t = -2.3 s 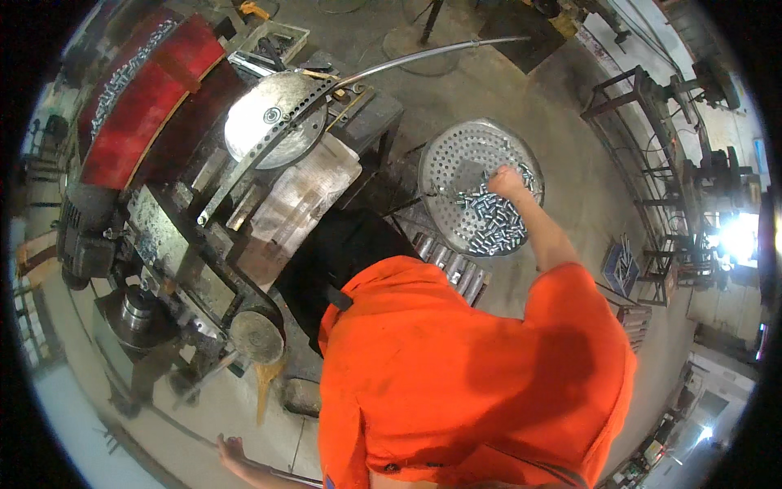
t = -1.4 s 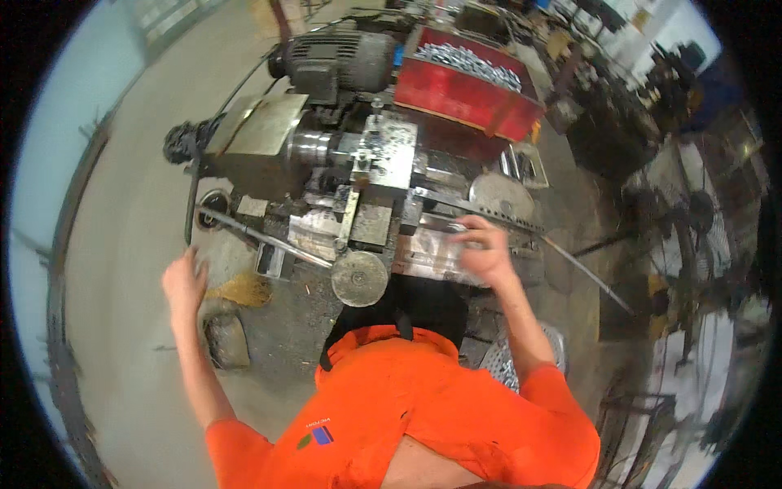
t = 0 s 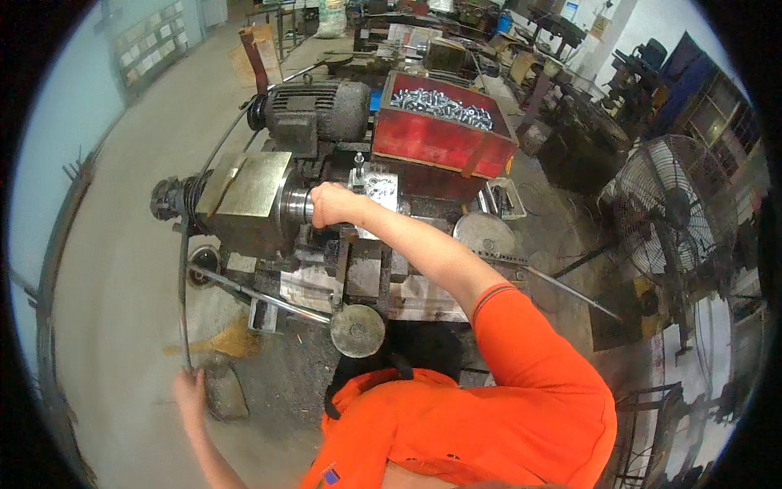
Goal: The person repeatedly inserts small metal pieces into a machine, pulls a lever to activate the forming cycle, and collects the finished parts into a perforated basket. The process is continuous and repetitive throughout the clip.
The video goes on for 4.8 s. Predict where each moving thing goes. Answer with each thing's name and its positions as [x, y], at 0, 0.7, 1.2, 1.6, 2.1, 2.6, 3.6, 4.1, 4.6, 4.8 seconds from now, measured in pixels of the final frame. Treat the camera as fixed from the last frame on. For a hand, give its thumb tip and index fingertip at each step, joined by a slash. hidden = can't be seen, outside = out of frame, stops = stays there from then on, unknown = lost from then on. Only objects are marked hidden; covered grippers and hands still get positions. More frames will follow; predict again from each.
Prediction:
long curved steel clamping lever: [183, 287] [171, 304] [171, 304] [171, 304] [171, 304] [171, 304] [171, 304] [159, 301] [184, 295] [184, 301]
steel feed lever on large disc: [572, 291] [572, 291] [584, 293] [554, 316] [499, 345] [553, 310] [575, 294] stops
small metal piece: [310, 205] [327, 209] [326, 211] [326, 211] [326, 211] [326, 211] [326, 211] [318, 211] [307, 208] [344, 199]
left hand: [197, 376]/[188, 375] [168, 323]/[158, 318] [243, 322]/[235, 314] [212, 279]/[217, 287] [226, 274]/[227, 279] [230, 275]/[235, 289] [260, 327]/[250, 323] [161, 352]/[150, 352] [192, 356]/[177, 358] [197, 361]/[189, 363]
right hand: [322, 219]/[324, 212] [344, 227]/[338, 216] [537, 283]/[540, 269] [552, 331]/[559, 326] [490, 376]/[491, 370] [558, 323]/[568, 313] [478, 264]/[474, 245] [322, 226]/[325, 215] [320, 224]/[321, 215] [352, 214]/[356, 204]

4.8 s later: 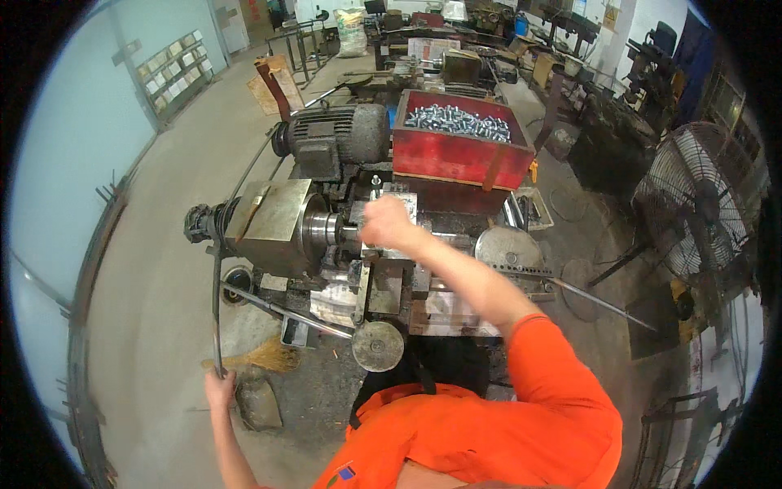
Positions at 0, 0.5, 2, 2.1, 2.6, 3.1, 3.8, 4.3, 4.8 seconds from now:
long curved steel clamping lever: [216, 318] [219, 304] [211, 366] [211, 366] [211, 366] [211, 366] [180, 327] [186, 325] [186, 325]
small metal piece: hidden hidden [389, 291] [385, 298] [371, 300] [354, 227] [358, 225] [354, 230] [354, 230]
left hand: [229, 373]/[221, 374] [222, 344]/[221, 347] [373, 286]/[397, 298] [366, 287]/[389, 298] [369, 297]/[371, 306] [207, 360]/[199, 346] [174, 371]/[172, 368] [272, 339]/[263, 333] [263, 329]/[256, 322]
right hand: [372, 235]/[376, 225] [490, 231]/[485, 204] [404, 323]/[387, 307] [398, 326]/[382, 309] [388, 324]/[371, 312] [360, 235]/[361, 230] [356, 237]/[361, 232] [395, 263]/[387, 246] [591, 303]/[593, 291]

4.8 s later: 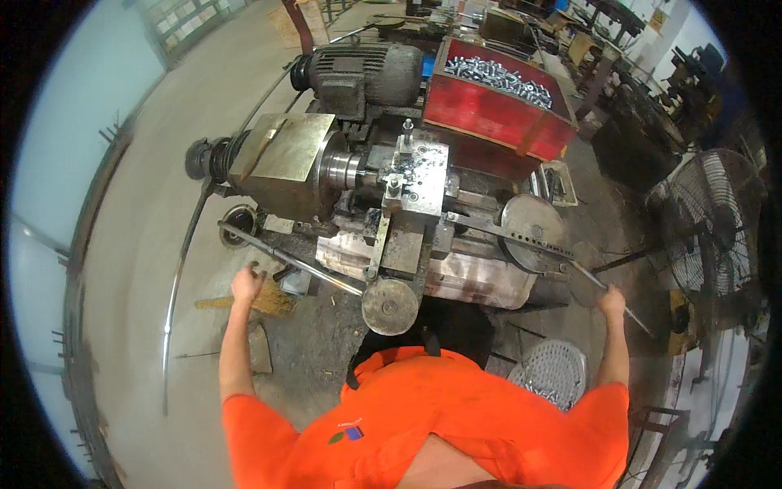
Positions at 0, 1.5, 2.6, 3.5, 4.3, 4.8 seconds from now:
long curved steel clamping lever: [178, 269] [178, 269] [189, 269] [194, 281] [207, 275] [211, 278]
small metal piece: [370, 175] [370, 175] [382, 175] [348, 176] [445, 104] hidden
left hand: [262, 275]/[254, 267] [250, 252]/[253, 254] [203, 280]/[194, 269] [200, 326]/[193, 331] [220, 328]/[213, 329] [280, 274]/[280, 256]
right hand: [600, 291]/[603, 279] [584, 295]/[605, 279] [388, 189]/[383, 172] [361, 192]/[362, 183] [447, 132]/[447, 119] [577, 305]/[583, 291]

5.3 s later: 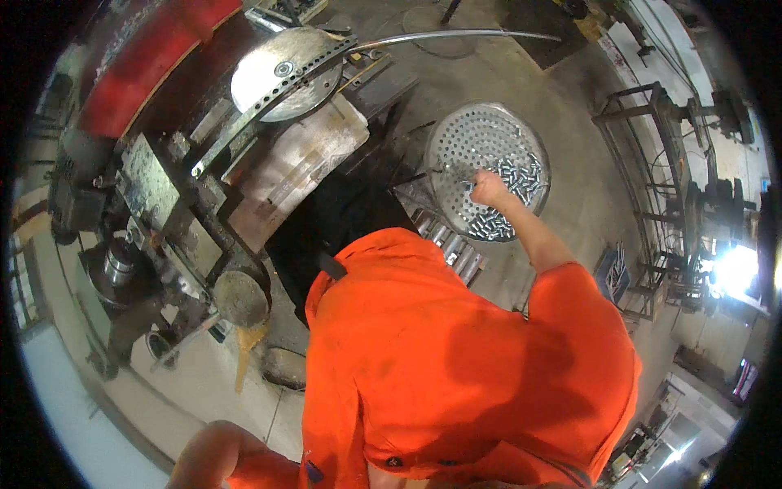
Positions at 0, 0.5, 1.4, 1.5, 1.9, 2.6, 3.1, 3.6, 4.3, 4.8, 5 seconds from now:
long curved steel clamping lever: [183, 411] [180, 420] [180, 420] [180, 420] [186, 429] [196, 424] [187, 413] stops
steel feed lever on large disc: [458, 33] [458, 33] [458, 33] [458, 33] [458, 33] [458, 33] [458, 33] [465, 34] [418, 150] [457, 90] [478, 32]
small metal piece: [470, 185] [471, 179] [236, 262] [231, 262] [134, 228] [133, 214] [141, 223] stops
right hand: [477, 191]/[476, 183] [476, 181]/[478, 175] [266, 279]/[238, 279] [259, 278]/[237, 277] [147, 236]/[144, 228] [138, 225]/[138, 215] [163, 243]/[145, 245] [451, 36]/[443, 19] [441, 186]/[437, 179] [477, 105]/[484, 94] [469, 39]/[478, 14]

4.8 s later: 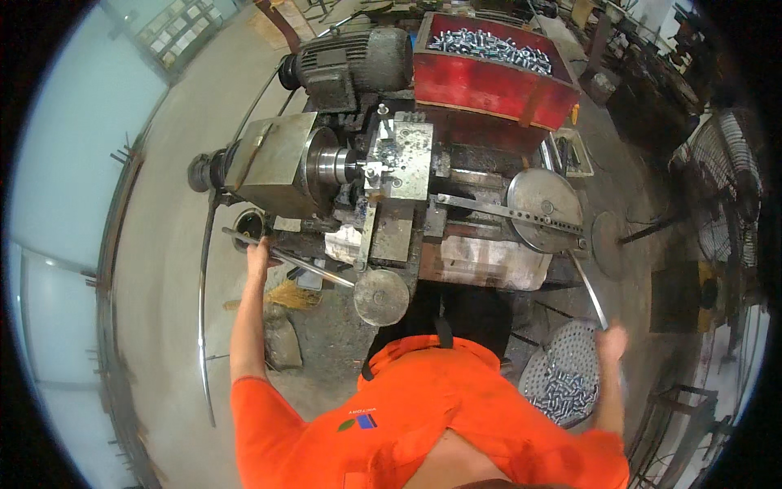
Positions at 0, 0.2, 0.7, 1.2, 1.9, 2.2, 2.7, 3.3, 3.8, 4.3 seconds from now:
long curved steel clamping lever: [202, 284] [202, 284] [202, 284] [202, 284] [208, 243] [222, 236] [219, 225] [216, 245] [221, 246] [219, 260]
steel feed lever on large disc: [598, 308] [640, 280] [637, 273] stops
small metal piece: [360, 166] [360, 166] [360, 166] [360, 166] [325, 164] [372, 107] hidden hidden hidden hidden
left hand: [265, 236]/[268, 244] [267, 231]/[273, 236] [319, 268]/[309, 274] [296, 280]/[291, 273] [213, 300]/[215, 309] [231, 302]/[224, 313] [227, 300]/[222, 300] [227, 297]/[221, 294] stops
right hand: [599, 328]/[608, 324] [631, 279]/[650, 266] [551, 318]/[560, 303] [455, 193]/[446, 168] [338, 186]/[338, 177] [366, 142]/[374, 129] [495, 295]/[502, 273] [530, 368]/[535, 368] [538, 368]/[543, 366] [542, 366]/[549, 363]

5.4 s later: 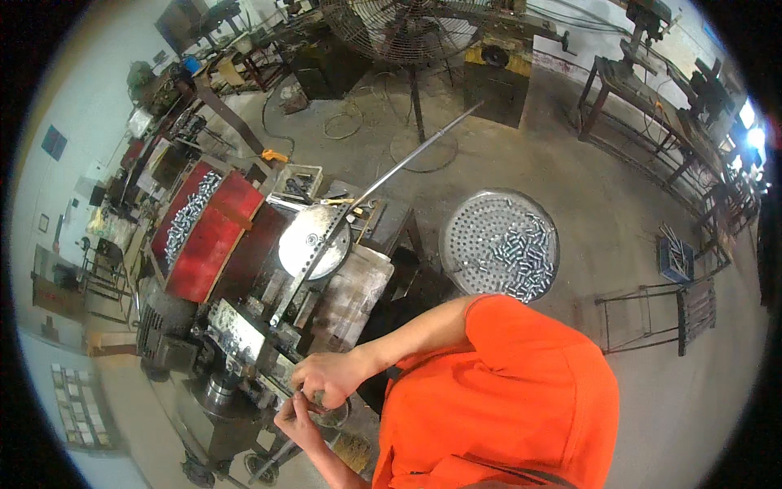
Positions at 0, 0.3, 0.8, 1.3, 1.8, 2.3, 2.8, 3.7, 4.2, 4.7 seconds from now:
straight steel lever with round hub: [271, 461] [271, 461] [271, 461] [271, 461] [271, 461] [271, 461] [271, 461] [289, 459] [301, 446] [301, 446]
steel feed lever on large disc: [422, 148] [422, 148] [422, 148] [422, 148] [422, 148] [422, 148] [432, 159] [427, 227] [408, 167] [408, 167]
small metal piece: [298, 391] [298, 398] [229, 375] stops
left hand: [295, 394]/[311, 405] [291, 399]/[308, 409] outside outside outside [323, 452]/[320, 454] [277, 472]/[282, 472] [270, 464]/[284, 465] [306, 455]/[303, 463] [328, 446]/[323, 453]
right hand: [330, 402]/[326, 402] [326, 407]/[317, 407] [245, 376]/[238, 370] [232, 372]/[229, 365] [239, 369]/[237, 366] [309, 285]/[295, 281] [426, 176]/[424, 166] [446, 234]/[447, 222] [411, 218]/[394, 188] [386, 250]/[371, 240]

